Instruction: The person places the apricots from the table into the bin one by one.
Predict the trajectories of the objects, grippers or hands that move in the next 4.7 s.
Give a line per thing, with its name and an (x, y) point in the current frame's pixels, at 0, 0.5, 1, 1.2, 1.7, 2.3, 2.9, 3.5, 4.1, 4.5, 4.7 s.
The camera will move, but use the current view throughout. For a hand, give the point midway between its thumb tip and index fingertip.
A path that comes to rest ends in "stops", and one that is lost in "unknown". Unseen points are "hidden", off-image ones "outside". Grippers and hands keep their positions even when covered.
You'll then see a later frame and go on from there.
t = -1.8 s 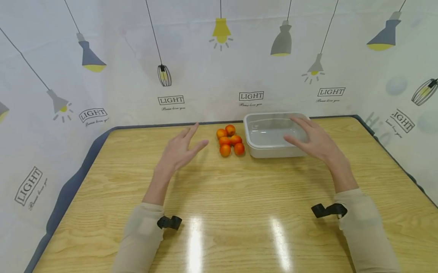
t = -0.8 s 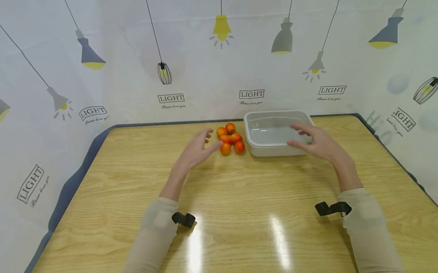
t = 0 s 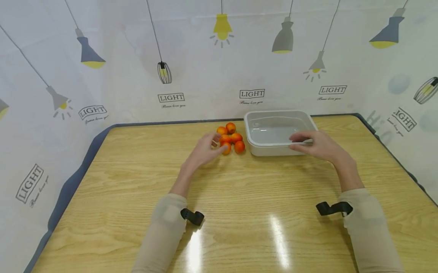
orange-red apricot: (226, 149) (226, 148) (226, 149) (226, 149) (226, 145) (229, 138) (241, 130) (254, 131) (265, 143) stops
left hand: (226, 142) (227, 147) (227, 146) (228, 146) (228, 142) (231, 137) (240, 128) (253, 131) (256, 133) (250, 130) (246, 129)

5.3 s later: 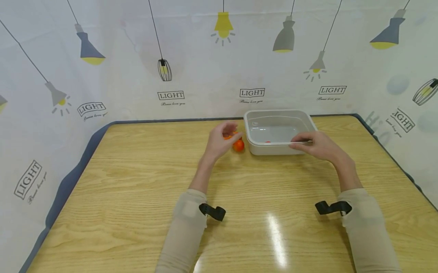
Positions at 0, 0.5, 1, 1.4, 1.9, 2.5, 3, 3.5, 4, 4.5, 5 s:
orange-red apricot: (239, 146) (239, 146) (239, 146) (238, 146) (238, 147) (237, 135) (242, 125) (247, 123) (255, 124) (260, 130) (275, 139)
left hand: (239, 130) (238, 136) (240, 141) (241, 145) (241, 146) (240, 135) (243, 124) (248, 122) (257, 124) (261, 130) (261, 130)

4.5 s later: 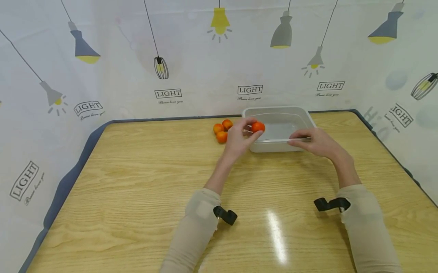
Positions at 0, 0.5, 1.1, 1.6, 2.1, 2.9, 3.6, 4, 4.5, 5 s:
orange-red apricot: (258, 127) (272, 136) stops
left hand: (259, 127) (258, 127) (251, 124) (240, 122) (230, 122) (225, 130) (225, 135) (225, 137) (225, 137) (225, 129)

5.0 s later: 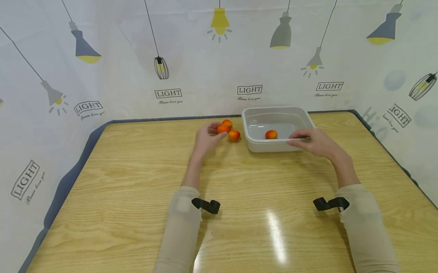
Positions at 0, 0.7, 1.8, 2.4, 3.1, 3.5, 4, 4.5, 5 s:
orange-red apricot: (223, 130) (230, 120) (252, 127) (259, 137) stops
left hand: (225, 129) (231, 120) (252, 127) (253, 129) (246, 125) (241, 125) (239, 129) (238, 132) (238, 135)

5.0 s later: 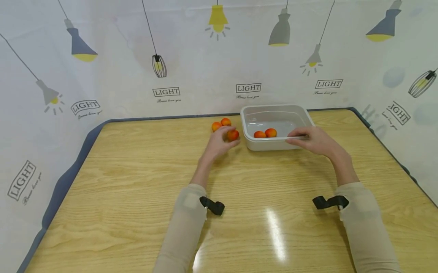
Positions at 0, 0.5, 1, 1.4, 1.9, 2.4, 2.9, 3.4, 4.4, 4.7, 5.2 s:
orange-red apricot: (233, 135) (231, 137) (230, 134) (231, 129) (236, 122) (245, 122) (254, 126) hidden hidden hidden hidden
left hand: (237, 134) (233, 136) (232, 133) (233, 128) (238, 122) (248, 122) (255, 126) (257, 127) (240, 114) (234, 114) (227, 115)

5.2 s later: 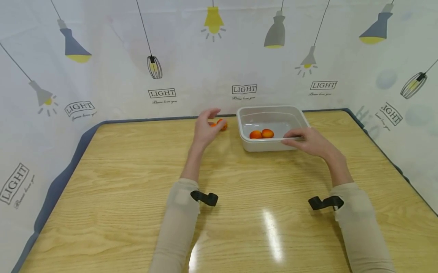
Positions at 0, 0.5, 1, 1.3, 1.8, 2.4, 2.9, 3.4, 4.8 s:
orange-red apricot: (213, 126) (213, 126) (213, 126) (213, 126) (213, 131) (212, 131) (214, 126) (218, 123) (245, 120)
left hand: (223, 117) (221, 121) (219, 125) (218, 126) (218, 130) (216, 129) (218, 124) (221, 120) (248, 120)

